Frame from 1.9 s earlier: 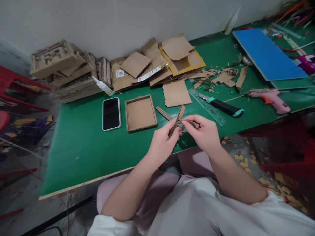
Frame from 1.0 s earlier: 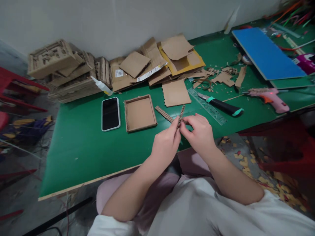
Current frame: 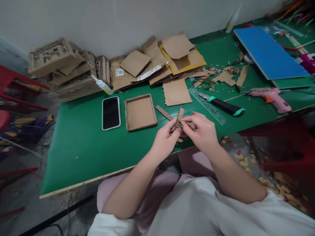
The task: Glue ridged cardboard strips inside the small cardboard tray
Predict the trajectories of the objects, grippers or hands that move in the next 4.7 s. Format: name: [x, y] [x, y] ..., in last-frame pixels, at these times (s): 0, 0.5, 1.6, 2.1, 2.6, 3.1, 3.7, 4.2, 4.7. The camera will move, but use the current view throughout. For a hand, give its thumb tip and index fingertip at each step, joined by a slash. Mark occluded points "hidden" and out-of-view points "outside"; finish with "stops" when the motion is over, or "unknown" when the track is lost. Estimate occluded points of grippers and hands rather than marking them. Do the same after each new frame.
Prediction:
right hand: [184, 122]/[181, 124] [181, 123]/[181, 123] [183, 124]/[184, 128] [184, 123]/[184, 121] [186, 122]/[183, 124] [180, 124]/[181, 125] [182, 126]/[184, 129] [185, 124]/[186, 129] [184, 124]/[183, 127]

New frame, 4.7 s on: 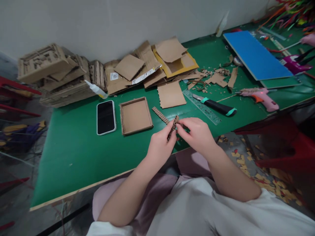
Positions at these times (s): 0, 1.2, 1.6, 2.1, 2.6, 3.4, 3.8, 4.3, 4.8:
right hand: [178, 125]/[178, 129] [180, 125]/[184, 132] [182, 127]/[184, 131] [180, 125]/[183, 130] [183, 126]/[184, 130] [182, 123]/[181, 123] [182, 122]/[181, 122] [182, 123]/[180, 122] [184, 126]/[180, 116]

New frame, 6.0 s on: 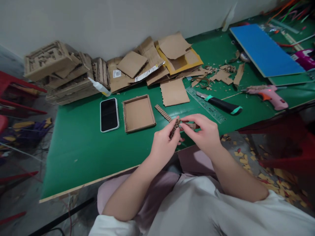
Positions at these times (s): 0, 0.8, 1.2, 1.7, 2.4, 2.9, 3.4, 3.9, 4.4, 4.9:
ridged cardboard strip: [173, 131] [176, 131] [175, 132] [163, 137] [112, 121] [123, 116] [131, 117] [112, 123] [121, 122] [122, 123]
ridged cardboard strip: [166, 115] [166, 115] [166, 115] [166, 115] [166, 115] [167, 114] [153, 108] [138, 118] [140, 116] [139, 116]
small square cardboard tray: [139, 113] [139, 113] [139, 113] [139, 113] [139, 113] [139, 113] [149, 127] [146, 127] [145, 126] [142, 126]
left hand: [179, 129]/[179, 117] [179, 131]/[177, 118] [179, 131]/[180, 120] [171, 120]/[172, 115] [101, 104]/[109, 99] [125, 121]/[123, 122] [132, 119]/[133, 120] [121, 122]/[122, 121] [127, 124]/[128, 125] [128, 124]/[130, 124]
right hand: [183, 124]/[182, 122] [182, 123]/[178, 122] [183, 123]/[179, 123] [196, 108]/[190, 105] [197, 124]/[191, 118] [174, 116]/[165, 109] [163, 103]/[156, 103] [141, 114]/[142, 115] [147, 113]/[146, 111] [149, 107]/[150, 108]

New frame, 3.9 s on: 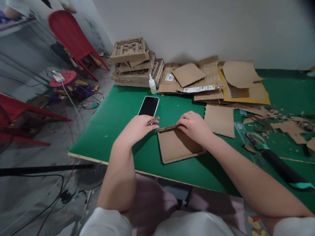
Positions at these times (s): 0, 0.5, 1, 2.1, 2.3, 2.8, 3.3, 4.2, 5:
ridged cardboard strip: [152, 122] [157, 125] [158, 125] [165, 120] [174, 128] [177, 154] [178, 156] [187, 154] [187, 153]
left hand: [159, 126]/[159, 124] [163, 129]/[162, 130] [163, 129]/[163, 129] [162, 110]/[171, 112] [159, 114]/[157, 107] [167, 152]/[169, 155] [171, 157]/[168, 163] [177, 158]/[171, 162] [182, 161]/[178, 159]
right hand: [178, 126]/[178, 127] [183, 128]/[183, 125] [188, 123]/[188, 124] [174, 130]/[170, 123] [188, 135]/[182, 131] [191, 151]/[187, 150] [192, 152]/[188, 153] [205, 148]/[204, 151] [198, 157]/[196, 154]

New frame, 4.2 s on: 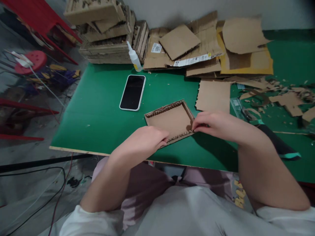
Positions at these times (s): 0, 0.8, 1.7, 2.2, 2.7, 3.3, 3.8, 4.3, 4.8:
ridged cardboard strip: [177, 136] [178, 136] [172, 113] [148, 90] [144, 93] [155, 107] stops
ridged cardboard strip: [164, 109] [164, 109] [164, 109] [191, 101] [161, 113] [163, 111] [167, 110] stops
left hand: [166, 142]/[160, 146] [172, 145]/[168, 143] [161, 114]/[159, 113] [143, 98]/[142, 98] [144, 104]/[142, 107] [149, 113]/[147, 115] [151, 115]/[148, 114] stops
right hand: [197, 128]/[195, 132] [190, 139]/[187, 136] [189, 122]/[186, 122] [192, 110]/[186, 103] [161, 113]/[162, 113] [167, 111]/[165, 108] [180, 104]/[180, 105] stops

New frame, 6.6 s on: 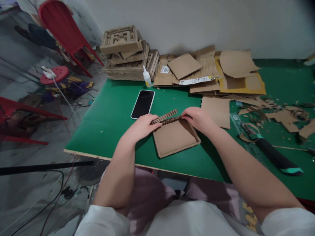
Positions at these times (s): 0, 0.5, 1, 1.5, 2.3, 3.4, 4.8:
ridged cardboard strip: [163, 117] [163, 117] [160, 112] [183, 107] [171, 152] [181, 151] [184, 155]
ridged cardboard strip: [170, 121] [170, 121] [170, 121] [170, 121] [170, 121] [170, 121] [181, 122]
small square cardboard tray: [176, 137] [176, 137] [176, 137] [176, 137] [175, 136] [177, 137] [183, 141]
left hand: [162, 124]/[160, 125] [161, 124]/[160, 125] [157, 116]/[157, 118] [179, 126]/[179, 106] [164, 161]/[165, 155] [166, 160]/[169, 154] [174, 161]/[177, 148]
right hand: [182, 116]/[182, 118] [182, 118]/[178, 118] [188, 114]/[180, 113] [182, 113]/[181, 120] [180, 148]/[180, 149] [202, 144]/[196, 144] [202, 159]/[197, 154]

